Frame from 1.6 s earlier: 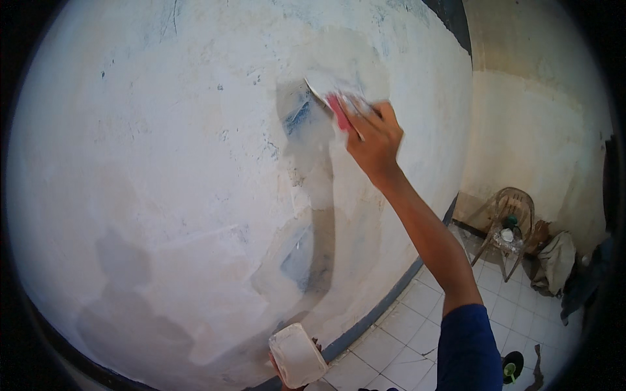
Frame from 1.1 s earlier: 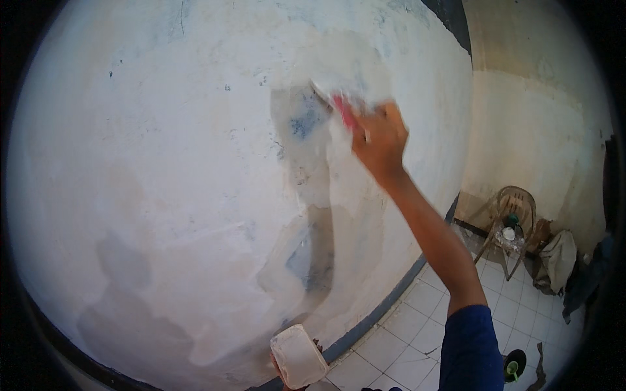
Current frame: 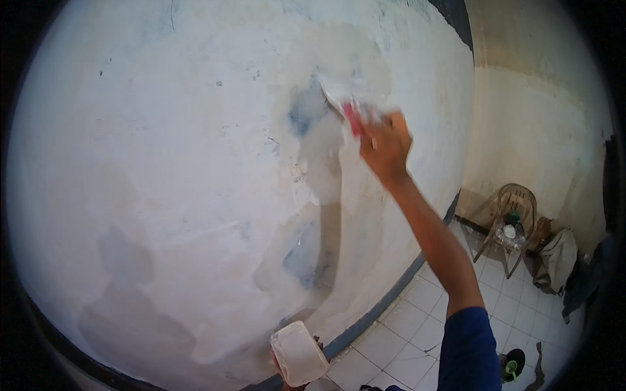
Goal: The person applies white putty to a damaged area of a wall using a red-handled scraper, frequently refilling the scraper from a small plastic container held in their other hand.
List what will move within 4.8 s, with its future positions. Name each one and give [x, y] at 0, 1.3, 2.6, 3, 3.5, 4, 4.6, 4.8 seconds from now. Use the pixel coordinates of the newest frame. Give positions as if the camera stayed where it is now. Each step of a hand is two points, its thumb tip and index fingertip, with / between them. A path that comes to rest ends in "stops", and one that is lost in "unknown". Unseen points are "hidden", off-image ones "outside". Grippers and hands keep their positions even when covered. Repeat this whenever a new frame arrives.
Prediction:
red-handled putty scraper: [350, 109] [366, 98] [369, 157] [364, 127] [347, 104] [354, 135] [348, 46] [346, 89]
small white plastic putty container: [299, 354] [309, 346] [312, 347] [315, 349] [311, 349] [306, 353] stops
left hand: [265, 352]/[298, 334] [276, 346]/[304, 325] [300, 344]/[316, 329] [302, 346]/[319, 331] [282, 348]/[307, 327] [273, 351]/[302, 329] stops
right hand: [366, 125]/[355, 111] [373, 128]/[366, 117] [383, 164]/[373, 154] [376, 149]/[365, 137] [363, 136]/[353, 126] [374, 151]/[361, 135] [368, 61]/[356, 48] [364, 111]/[352, 92]

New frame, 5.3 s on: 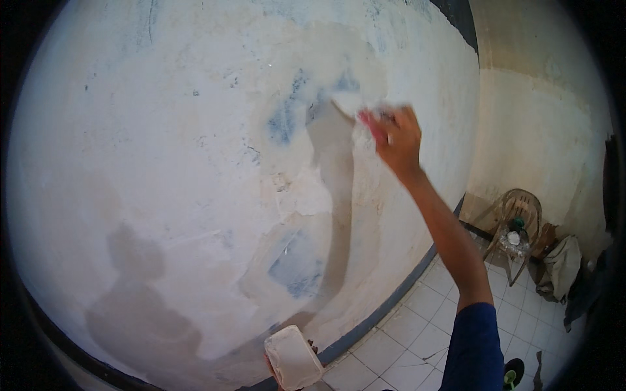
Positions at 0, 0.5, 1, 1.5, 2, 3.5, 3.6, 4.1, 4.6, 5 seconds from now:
red-handled putty scraper: [364, 114] [362, 157] [335, 79] [368, 38] [387, 110] [350, 175] [380, 165] [383, 112] [331, 137] [390, 126]
left hand: [271, 353]/[296, 337] [271, 353]/[301, 336] [270, 354]/[301, 335] [288, 353]/[307, 337] [284, 352]/[307, 337] [273, 357]/[295, 339] [279, 356]/[296, 340] [257, 356]/[290, 339] [255, 353]/[290, 337] [251, 355]/[285, 339]
right hand: [373, 122]/[367, 114] [373, 163]/[363, 152] [352, 107]/[340, 88] [383, 59]/[373, 43] [393, 125]/[388, 111] [363, 181]/[354, 167] [384, 174]/[382, 160] [387, 119]/[390, 117] [337, 149]/[335, 141] [385, 132]/[387, 133]

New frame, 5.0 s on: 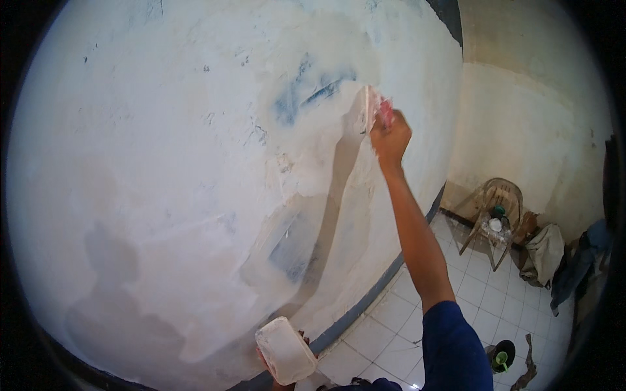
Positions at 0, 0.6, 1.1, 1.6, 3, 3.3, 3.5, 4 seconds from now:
red-handled putty scraper: [378, 110] [376, 108] [328, 138] [295, 163] [369, 108] [376, 98] [330, 136] [338, 130]
left hand: [250, 349]/[281, 328] [250, 347]/[284, 327] [256, 348]/[285, 325] [254, 348]/[281, 325] [257, 347]/[290, 325] [260, 356]/[287, 335] [262, 352]/[292, 330] [257, 359]/[286, 336]
right hand: [372, 116]/[374, 118] [376, 115]/[377, 112] [343, 145]/[339, 136] [315, 169]/[306, 162] [373, 113]/[372, 109] [377, 105]/[378, 103] [340, 139]/[337, 133] [346, 140]/[344, 136]

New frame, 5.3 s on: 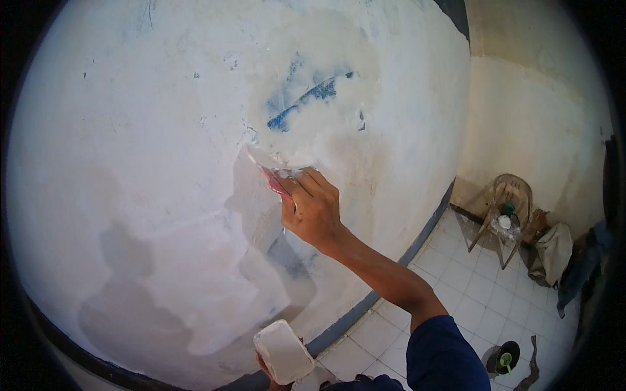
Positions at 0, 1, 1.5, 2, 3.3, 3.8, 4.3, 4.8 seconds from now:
red-handled putty scraper: [274, 175] [293, 175] [339, 144] [377, 88] [391, 76] [324, 131] [359, 104] [358, 118]
right hand: [295, 180]/[287, 175] [309, 176]/[304, 171] [351, 144]/[347, 138] [387, 93]/[388, 89] [394, 84]/[396, 83] [335, 142]/[331, 135] [366, 119]/[365, 114] [355, 134]/[354, 128]

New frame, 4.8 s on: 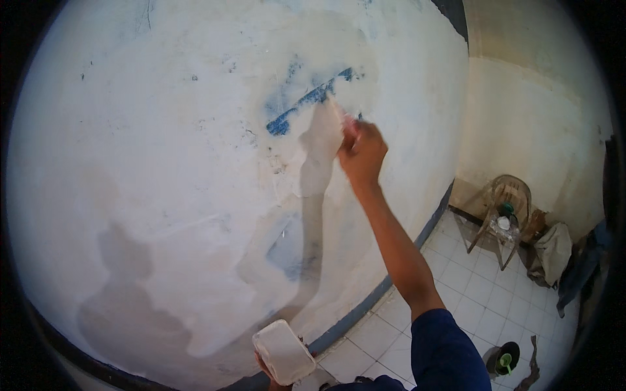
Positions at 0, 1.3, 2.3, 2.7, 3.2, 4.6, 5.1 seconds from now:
red-handled putty scraper: [344, 121] [325, 142] [310, 157] [313, 159] [323, 144] [292, 184] [347, 121]
right hand: [342, 137]/[340, 131] [334, 150]/[330, 143] [317, 173]/[311, 164] [315, 173]/[311, 161] [322, 164]/[319, 155] [315, 188]/[305, 181] [356, 132]/[353, 124]

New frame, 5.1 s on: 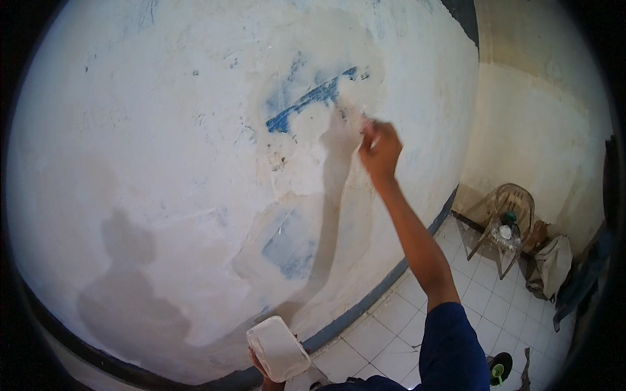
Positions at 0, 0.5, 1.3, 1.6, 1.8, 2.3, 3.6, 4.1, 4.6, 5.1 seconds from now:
red-handled putty scraper: [360, 120] [388, 105] [381, 104] [309, 160] [347, 134] [321, 155] [351, 297] [354, 298] [324, 305] [325, 308]
small white plastic putty container: [279, 349] [279, 348] [282, 345] [281, 347] [278, 348] [278, 348] [320, 316] [322, 318] [319, 315] [325, 320]
left hand: [246, 348]/[275, 327] [246, 349]/[273, 330] [251, 349]/[280, 326] [246, 343]/[279, 326] [246, 350]/[273, 328] [247, 349]/[274, 328] [286, 310]/[309, 299] [293, 313]/[312, 303] [296, 312]/[318, 303] [299, 310]/[321, 303]
right hand: [368, 132]/[365, 124] [392, 113]/[392, 112] [382, 119]/[381, 113] [323, 169]/[318, 158] [347, 152]/[343, 142] [329, 172]/[321, 159] [355, 292]/[358, 294] [357, 293]/[358, 296] [324, 312]/[332, 311] [328, 306]/[331, 304]

